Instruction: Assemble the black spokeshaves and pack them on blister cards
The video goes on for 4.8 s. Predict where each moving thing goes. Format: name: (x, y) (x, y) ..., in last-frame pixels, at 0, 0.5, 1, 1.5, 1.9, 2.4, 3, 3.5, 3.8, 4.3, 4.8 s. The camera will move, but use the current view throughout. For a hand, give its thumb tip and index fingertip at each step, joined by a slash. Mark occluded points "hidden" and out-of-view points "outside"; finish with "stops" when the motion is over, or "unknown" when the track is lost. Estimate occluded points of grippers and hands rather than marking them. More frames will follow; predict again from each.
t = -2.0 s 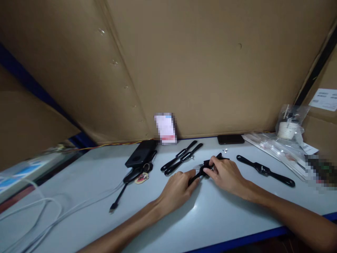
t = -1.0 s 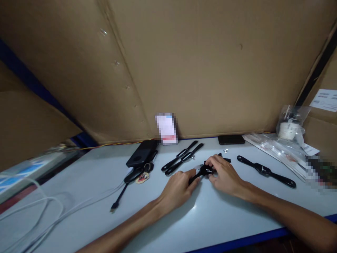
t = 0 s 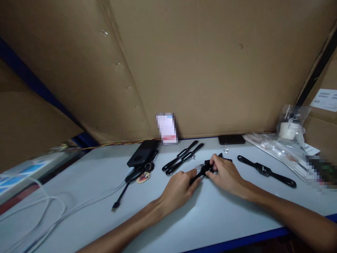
black spokeshave body: (204, 169) (204, 170) (200, 162) (199, 160) stops
black spokeshave body: (263, 169) (263, 169) (263, 169) (263, 169) (262, 167) (249, 179) (198, 195) (212, 183) (211, 183) (210, 183) (213, 186)
black cap iron: hidden hidden (215, 187) (185, 194) (173, 190) (159, 185) stops
left hand: (199, 178)/(195, 185) (198, 178)/(194, 185) (193, 172)/(189, 178) (191, 167)/(188, 172) (201, 189)/(204, 184) (201, 173)/(195, 180) (198, 178)/(196, 185) (204, 186)/(199, 183) (205, 196)/(210, 179) (205, 193)/(212, 179) (204, 191)/(213, 181)
right hand: (208, 173)/(209, 168) (208, 174)/(208, 168) (220, 166)/(214, 168) (202, 193)/(187, 192) (242, 156)/(244, 156) (247, 180)/(240, 183) (209, 214)/(219, 198) (218, 179)/(222, 179) (218, 182)/(214, 183) (218, 183)/(216, 184) (217, 177)/(213, 179)

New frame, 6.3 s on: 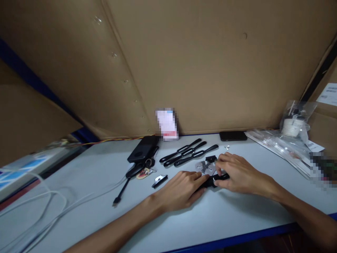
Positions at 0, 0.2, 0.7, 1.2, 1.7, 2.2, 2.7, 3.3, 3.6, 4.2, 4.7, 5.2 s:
black spokeshave body: (213, 181) (213, 181) (213, 180) (213, 181) (213, 181) (213, 181) (213, 181) (213, 181) (210, 182) (209, 171) (196, 158) (198, 163)
black spokeshave body: (187, 153) (187, 153) (187, 153) (187, 153) (187, 153) (187, 153) (187, 153) (187, 153) (187, 153) (187, 153) (189, 151) (195, 150)
black spokeshave body: (183, 149) (183, 149) (183, 149) (183, 149) (183, 149) (183, 149) (183, 149) (183, 149) (183, 149) (183, 149) (185, 148) (190, 148)
slotted steel blade: hidden hidden hidden hidden hidden hidden hidden hidden hidden (213, 179) (213, 179) (223, 189)
slotted steel blade: (210, 169) (210, 169) (210, 169) (210, 169) (210, 169) (210, 169) (210, 169) (210, 169) (210, 169) (210, 169) (210, 169) (218, 177)
left hand: (205, 188)/(208, 181) (205, 188)/(208, 181) (205, 188)/(208, 181) (204, 188)/(209, 180) (205, 188)/(209, 181) (204, 188)/(207, 183) (205, 188)/(209, 180) (204, 188)/(209, 181) (205, 188)/(203, 185) (199, 175)/(195, 180) (188, 157)/(188, 148) (202, 170)/(202, 152)
right hand: (217, 180)/(221, 178) (222, 174)/(217, 173) (215, 182)/(209, 174) (219, 178)/(211, 171) (217, 177)/(210, 170) (216, 174)/(210, 167) (224, 177)/(210, 169) (219, 173)/(214, 171) (217, 184)/(214, 185) (227, 141)/(223, 140) (218, 152)/(219, 145) (200, 183)/(201, 157)

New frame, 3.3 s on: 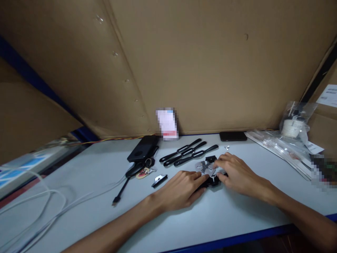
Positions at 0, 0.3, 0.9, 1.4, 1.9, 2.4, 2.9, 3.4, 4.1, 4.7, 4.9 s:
black spokeshave body: (213, 181) (210, 182) (209, 171) (195, 158) (198, 163) (210, 173) (210, 168) (211, 169) hidden hidden hidden
black spokeshave body: (187, 152) (187, 152) (187, 152) (189, 151) (196, 150) (201, 160) (206, 160) (207, 159) hidden hidden hidden
black spokeshave body: (183, 148) (183, 148) (183, 148) (185, 148) (191, 148) (197, 168) (203, 168) (205, 187) stops
slotted steel blade: hidden hidden (212, 179) (212, 179) (223, 189) (235, 200) (243, 200) (243, 200) (239, 194) (235, 188) (245, 176)
slotted steel blade: (210, 169) (210, 169) (210, 169) (210, 169) (216, 174) (223, 180) (229, 185) (228, 184) hidden hidden hidden
slotted steel blade: (200, 167) (200, 167) (200, 167) (200, 167) (200, 167) (200, 167) (200, 167) (200, 167) (214, 182) hidden hidden
left hand: (204, 188)/(208, 181) (204, 188)/(203, 185) (199, 175)/(194, 180) (188, 157)/(188, 148) (202, 170)/(202, 152) (200, 176)/(201, 158) (204, 156)/(203, 148) (195, 145)/(192, 138) unknown
right hand: (218, 173)/(213, 171) (216, 184)/(214, 185) (227, 141)/(223, 140) (218, 152)/(218, 145) (200, 183)/(201, 157) (226, 196)/(221, 169) (220, 168)/(224, 152) (235, 155)/(233, 145) (213, 174)/(224, 156) (234, 182)/(229, 163) (246, 170)/(241, 156)

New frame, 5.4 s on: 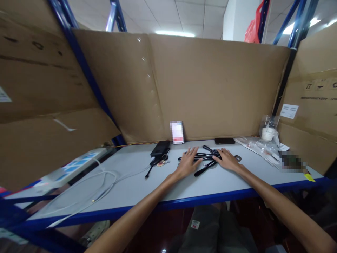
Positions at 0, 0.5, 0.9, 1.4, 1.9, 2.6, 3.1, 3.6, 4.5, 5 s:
black spokeshave body: (213, 163) (205, 171) (207, 169) (210, 169) (212, 164) (211, 168) (205, 174) (206, 175) (206, 177) (209, 177)
slotted steel blade: hidden hidden hidden hidden hidden (241, 169) (237, 170) (234, 171) (241, 169) (241, 169)
slotted steel blade: hidden hidden hidden hidden hidden hidden (230, 168) (233, 175) (241, 190) (211, 157)
left hand: (203, 160)/(199, 148) (203, 162)/(197, 151) (206, 160)/(207, 152) (202, 162)/(200, 153) (201, 152)/(199, 144) (204, 181)/(206, 168) (198, 178)/(200, 173) (200, 175)/(201, 173) (201, 180)/(202, 174) (202, 182)/(203, 177)
right hand: (214, 156)/(215, 150) (200, 157)/(200, 150) (201, 153)/(202, 145) (214, 161)/(213, 152) (223, 147)/(221, 145) (230, 180)/(227, 166) (234, 176)/(231, 173) (235, 168)/(233, 164) (238, 186)/(233, 185) (212, 155)/(212, 156)

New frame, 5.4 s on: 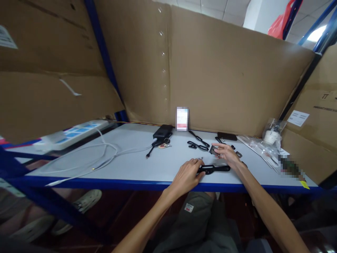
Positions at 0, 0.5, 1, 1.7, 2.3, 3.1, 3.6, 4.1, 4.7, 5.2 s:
black spokeshave body: (209, 169) (209, 169) (208, 170) (209, 172) stops
slotted steel blade: (213, 150) (206, 161) (208, 169) (210, 173) stops
left hand: (202, 171)/(204, 167) (201, 173)/(202, 167) (201, 173)/(202, 169) (204, 172)/(201, 171) (208, 176)/(207, 167) (208, 179)/(208, 169) (209, 181)/(208, 172) (208, 181)/(207, 173) (209, 177)/(208, 173) (209, 180)/(208, 171)
right hand: (214, 151)/(214, 147) (208, 158)/(207, 156) (209, 163)/(207, 163) (208, 157)/(203, 155) (210, 155)/(211, 159) (217, 162)/(216, 164) (214, 167)/(212, 170) (209, 170)/(207, 174) (223, 152)/(219, 151) (214, 146)/(215, 143)

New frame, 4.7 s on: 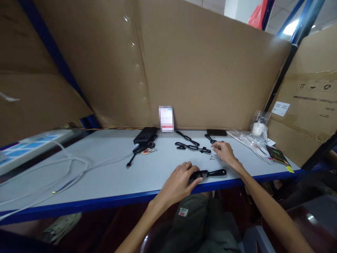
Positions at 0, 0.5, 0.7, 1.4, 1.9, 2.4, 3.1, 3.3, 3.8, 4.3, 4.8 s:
black cap iron: (206, 150) (207, 145) (203, 154) (197, 174) (200, 173) (201, 173) (199, 172) (198, 173) (194, 173) stops
small silver screw: (213, 157) (213, 157) (213, 157) (213, 157) (213, 157) (209, 158) (204, 169) (202, 171) hidden hidden hidden
right hand: (214, 149)/(209, 148) (204, 144)/(205, 141) (205, 153)/(205, 154) (201, 172)/(201, 172) (211, 154)/(210, 156) (210, 157)/(210, 158) (205, 168)/(203, 170) (203, 170)/(202, 169) (201, 172)/(201, 175) (200, 173)/(198, 179) (200, 170)/(199, 173)

